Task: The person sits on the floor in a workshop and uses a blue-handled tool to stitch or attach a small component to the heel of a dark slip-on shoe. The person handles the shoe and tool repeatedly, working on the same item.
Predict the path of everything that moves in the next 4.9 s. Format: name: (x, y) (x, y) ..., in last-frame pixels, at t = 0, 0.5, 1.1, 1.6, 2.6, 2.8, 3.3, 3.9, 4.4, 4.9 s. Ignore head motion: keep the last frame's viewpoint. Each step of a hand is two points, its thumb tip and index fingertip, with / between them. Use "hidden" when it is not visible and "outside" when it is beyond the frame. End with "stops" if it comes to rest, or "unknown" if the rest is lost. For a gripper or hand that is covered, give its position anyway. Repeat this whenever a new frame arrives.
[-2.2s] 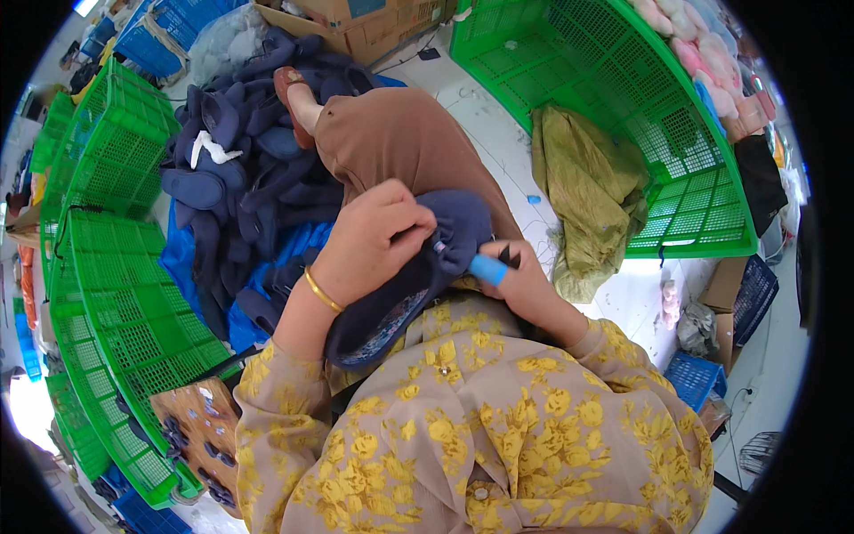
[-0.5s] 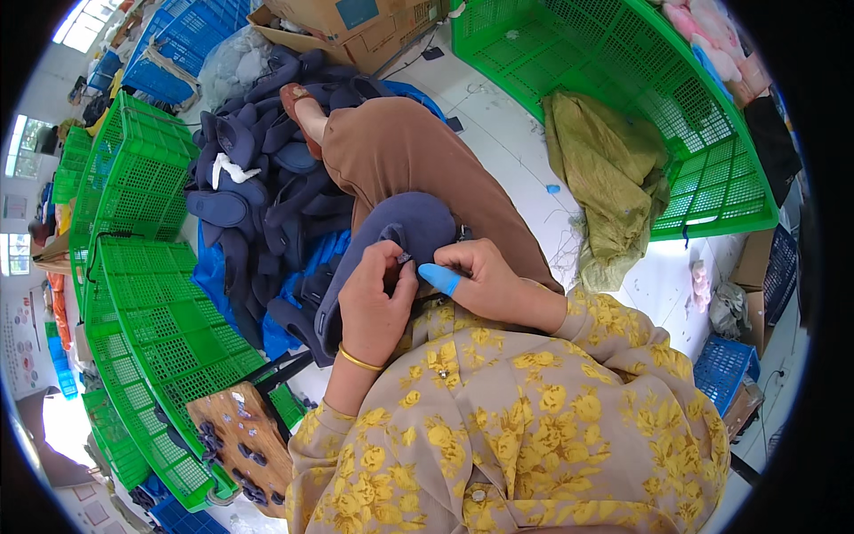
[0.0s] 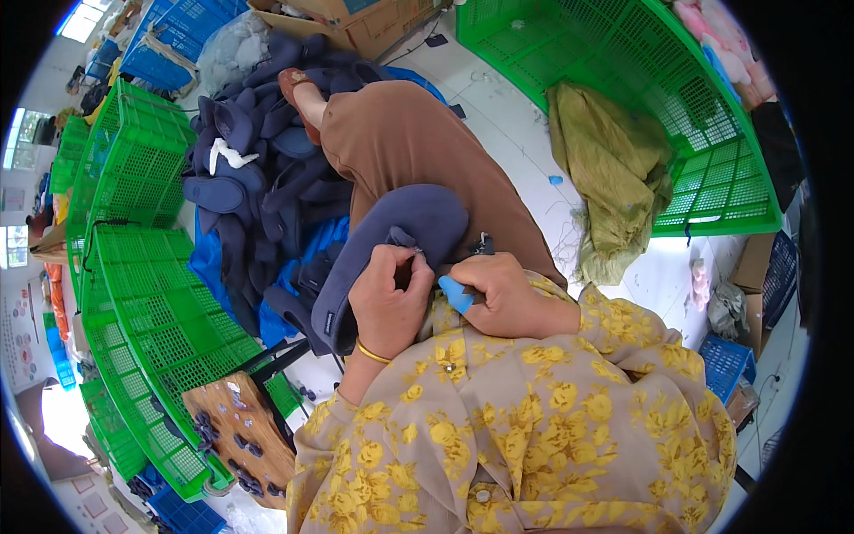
navy slip-on shoe with bow: (383, 254) (397, 255) (410, 255) (419, 250) (410, 242) stops
dark thread snips: (480, 260) (488, 273) (513, 253) (505, 230) (547, 175) (586, 176) (477, 225) (468, 231) (474, 228) (488, 220)
sewing needle with thread: hidden hidden hidden hidden hidden (528, 186) (430, 225) (425, 225) (423, 229) (431, 227)
left hand: (418, 256)/(408, 257) (421, 262)/(420, 255) (419, 268)/(417, 256) (407, 238)/(404, 228) (400, 216)/(398, 212) (400, 214)/(399, 211) (401, 215)/(398, 211) (401, 214)/(399, 210) (407, 213)/(401, 208) (408, 213)/(401, 206)
right hand: (461, 299)/(466, 292) (476, 308)/(476, 297) (476, 277)/(497, 281) (467, 237)/(484, 257) (517, 177)/(513, 175) (542, 190)/(539, 176) (477, 245)/(451, 225) (475, 248)/(441, 222) (463, 258)/(445, 238) (471, 264)/(448, 229)

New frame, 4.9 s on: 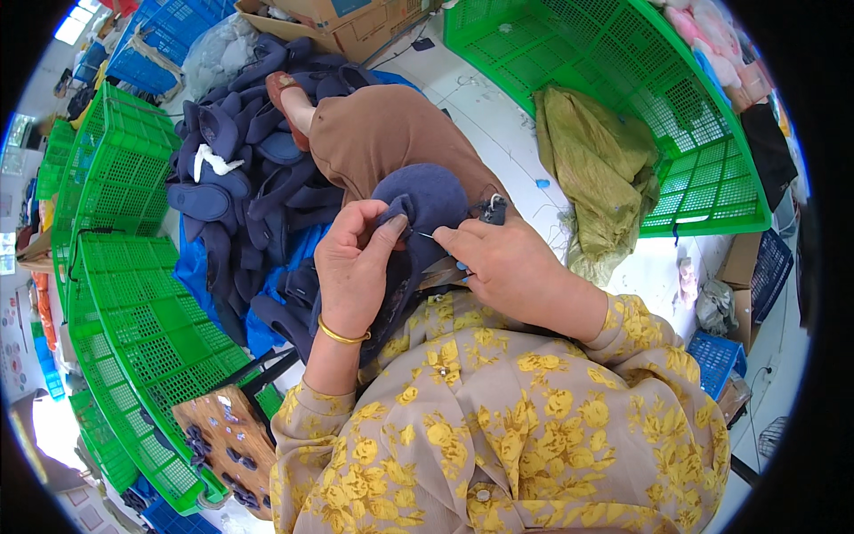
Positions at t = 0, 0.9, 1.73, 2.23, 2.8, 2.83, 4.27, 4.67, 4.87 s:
dark thread snips: (483, 227) (458, 240) (459, 241) (456, 239) (449, 236) (449, 236) (468, 213) stops
left hand: (401, 220)/(393, 213) (398, 221)/(391, 212) (396, 221)/(388, 211) (395, 221)/(388, 210) (397, 220)/(390, 209) (397, 220)/(391, 209) (386, 210)/(386, 205) stops
right hand: (466, 271)/(442, 237) (461, 258)/(435, 230) (470, 258)/(433, 231) (464, 260)/(434, 232) (454, 246)/(429, 232) (453, 247)/(428, 232) (457, 250)/(433, 231) (467, 261)/(437, 233) (464, 258)/(431, 230)

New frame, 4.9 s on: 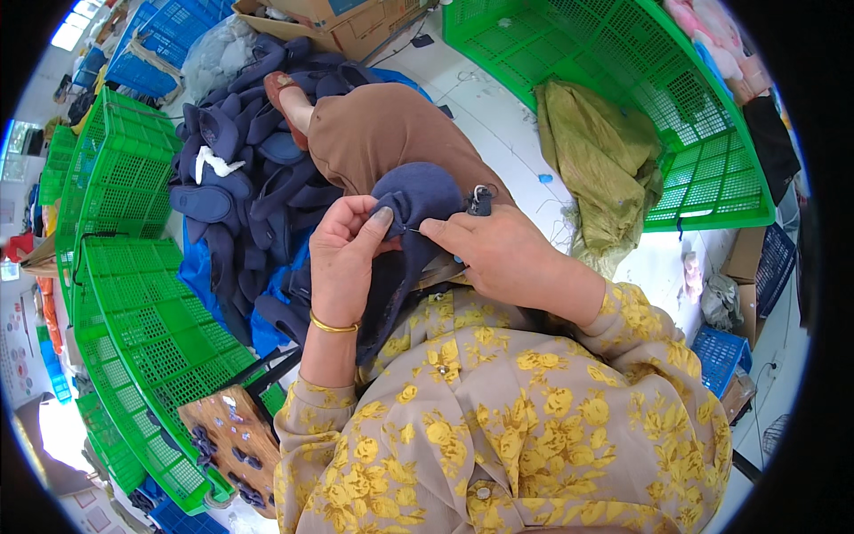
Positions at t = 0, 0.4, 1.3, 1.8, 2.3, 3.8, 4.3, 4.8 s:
navy slip-on shoe with bow: (402, 254) (401, 253) (399, 252) (397, 253) (394, 254) (417, 243) (412, 243) (403, 231)
dark thread snips: (474, 211) (470, 213) (466, 216) (464, 206) (451, 222) (752, 81) hidden hidden
left hand: (385, 209)/(385, 202) (386, 210)/(385, 203) (382, 209)/(383, 204) (386, 212)/(384, 205) (383, 208)/(385, 204) (412, 215)/(411, 212) (403, 217)/(393, 218) (435, 248)/(421, 246)
right hand: (464, 257)/(431, 228) (456, 253)/(428, 228) (454, 254)/(425, 226) (462, 246)/(431, 228) (444, 241)/(435, 231) unknown

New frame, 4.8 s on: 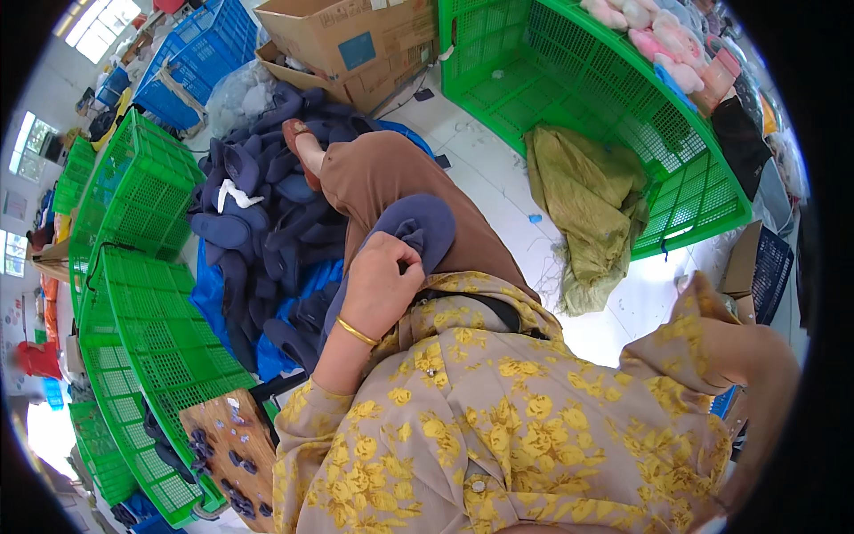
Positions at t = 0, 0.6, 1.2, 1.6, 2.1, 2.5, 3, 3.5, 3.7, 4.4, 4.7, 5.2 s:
navy slip-on shoe with bow: (398, 247) (394, 256) (398, 257) (398, 254) (390, 251) (394, 254) (386, 256) (382, 257) (378, 262) (388, 253) (391, 251) (394, 247)
dark thread snips: hidden (437, 244) (541, 203) (574, 208) (687, 200) (494, 222) (455, 286) (438, 256) (439, 252) (551, 177) (614, 169) (683, 184)
sewing needle with thread: hidden hidden hidden hidden hidden hidden hidden hidden hidden hidden (629, 139) (705, 146)
left hand: (423, 261)/(412, 260) (400, 274)/(401, 272) (373, 270)/(383, 265) (389, 254)/(363, 267) (400, 246)/(378, 246) (387, 245)/(385, 248) (412, 269)/(405, 273) (394, 280)/(395, 282) (406, 291)/(408, 291) (412, 272)/(408, 269) (407, 267)/(403, 263) (404, 250)/(406, 247)

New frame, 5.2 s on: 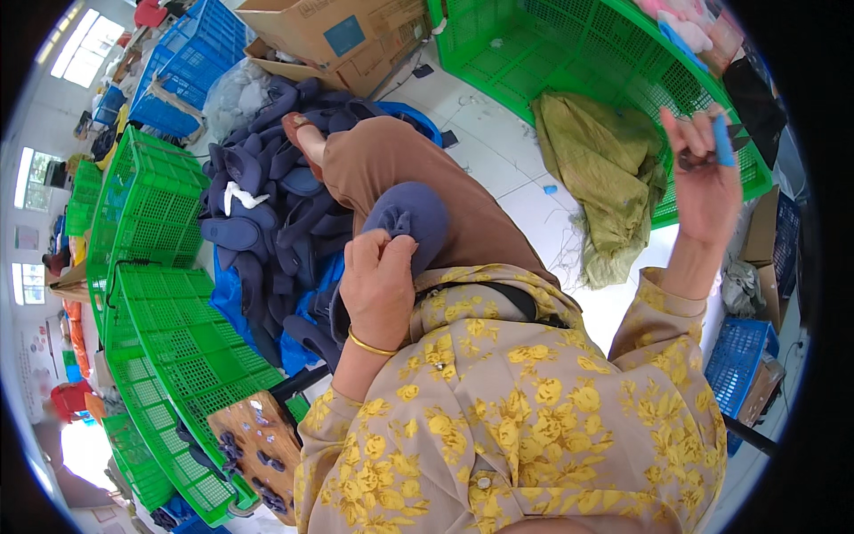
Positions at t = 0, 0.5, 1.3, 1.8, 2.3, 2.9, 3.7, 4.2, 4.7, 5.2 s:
navy slip-on shoe with bow: (394, 243) (395, 246) (395, 247) (395, 246) (394, 246) (396, 258) (393, 264) (385, 267) (380, 226) (383, 222)
dark thread snips: (703, 155) (571, 160) (454, 214) (453, 213) (451, 215) (478, 242) (465, 215) (449, 249) (405, 147) (405, 154)
left hand: (405, 245)/(406, 242) (394, 245)/(390, 244) (396, 248)/(393, 251) (396, 245)/(395, 249) (396, 246)/(397, 248) (379, 252)/(386, 256) (388, 237)/(377, 235) (372, 263)/(359, 236) (378, 221)/(337, 216) (338, 194)/(333, 194)
right hand: (723, 137)/(713, 118) (528, 199)/(530, 168) (448, 259)/(441, 246) (445, 257)/(441, 245) (447, 259)/(437, 245) (456, 262)/(455, 244) (434, 237)/(454, 233) (426, 268)/(427, 263) (374, 157)/(387, 158) (373, 171)/(390, 168)

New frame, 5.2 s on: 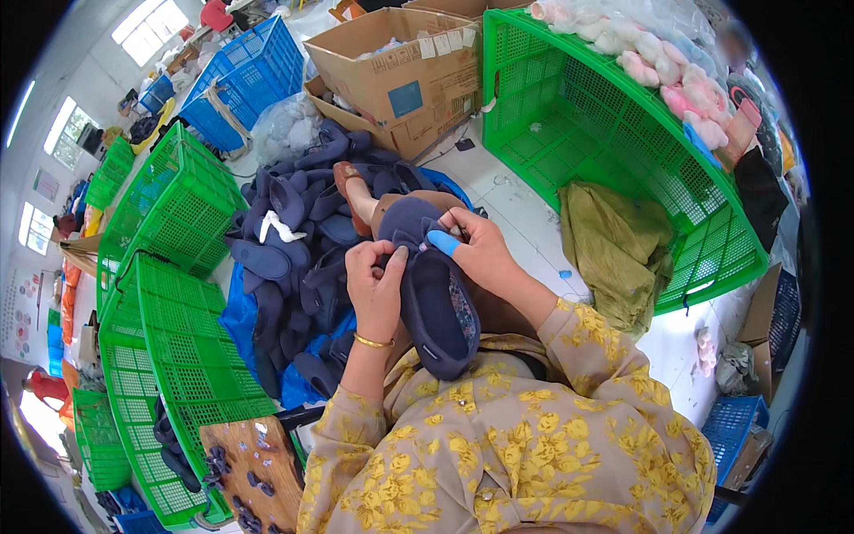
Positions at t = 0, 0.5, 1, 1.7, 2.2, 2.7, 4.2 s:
navy slip-on shoe with bow: (430, 284) (426, 286) (426, 286) (108, 438) (170, 452) stops
dark thread snips: (460, 230) (476, 256) (473, 268) (515, 225) (535, 232) (539, 248) (722, 233)
plain navy slip-on shoe: (318, 375) (318, 375) (318, 375) (318, 375) (326, 378) (301, 307) (467, 315)
left hand: (396, 252)/(391, 251) (415, 281)/(387, 254) (435, 360)/(440, 345) (147, 456)/(142, 457) (343, 395)/(342, 396) (326, 359)/(318, 354) (251, 476)/(240, 477)
right hand: (431, 239)/(445, 239) (441, 276)/(456, 249) (454, 276)/(457, 253) (491, 228)/(490, 222) (516, 236)/(514, 231) (515, 246)/(516, 240) (719, 214)/(713, 209)

